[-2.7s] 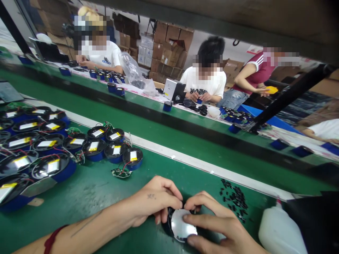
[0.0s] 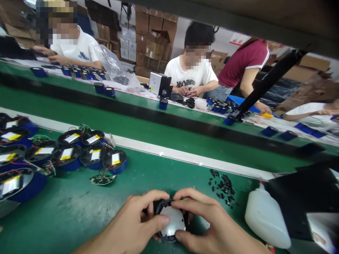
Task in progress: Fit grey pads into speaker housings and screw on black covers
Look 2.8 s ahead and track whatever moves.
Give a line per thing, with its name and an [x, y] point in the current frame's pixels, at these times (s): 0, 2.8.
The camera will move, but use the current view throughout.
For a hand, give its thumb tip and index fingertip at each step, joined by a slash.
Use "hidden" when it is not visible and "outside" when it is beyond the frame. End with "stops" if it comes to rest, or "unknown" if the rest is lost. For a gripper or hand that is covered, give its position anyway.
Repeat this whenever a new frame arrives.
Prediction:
right hand: [182, 231]/[165, 210] [177, 224]/[166, 211]

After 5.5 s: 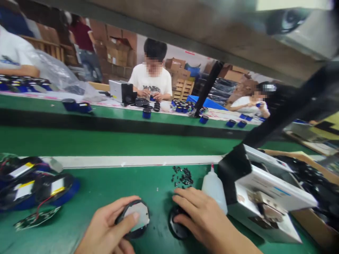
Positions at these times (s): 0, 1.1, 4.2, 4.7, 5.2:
round speaker housing: hidden [134, 223] [126, 220] [154, 223] [182, 226]
round black cover: [180, 222] [173, 223] [137, 219] [163, 222] [188, 225]
right hand: [176, 217]/[172, 203] outside/[170, 195] unknown

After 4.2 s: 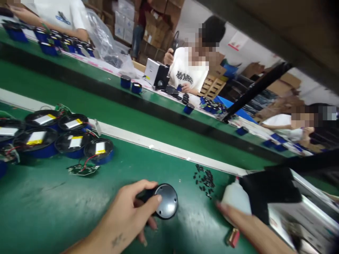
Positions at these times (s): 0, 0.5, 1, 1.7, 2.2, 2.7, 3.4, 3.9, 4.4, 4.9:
round speaker housing: [155, 198] [180, 211] [207, 225] [203, 226] [204, 226] [206, 226] [198, 223] [199, 226] [208, 225] [203, 224]
round black cover: [165, 201] [189, 213] [214, 226] [213, 231] [212, 230] [212, 228] [209, 229] [210, 233] [215, 227] [210, 226]

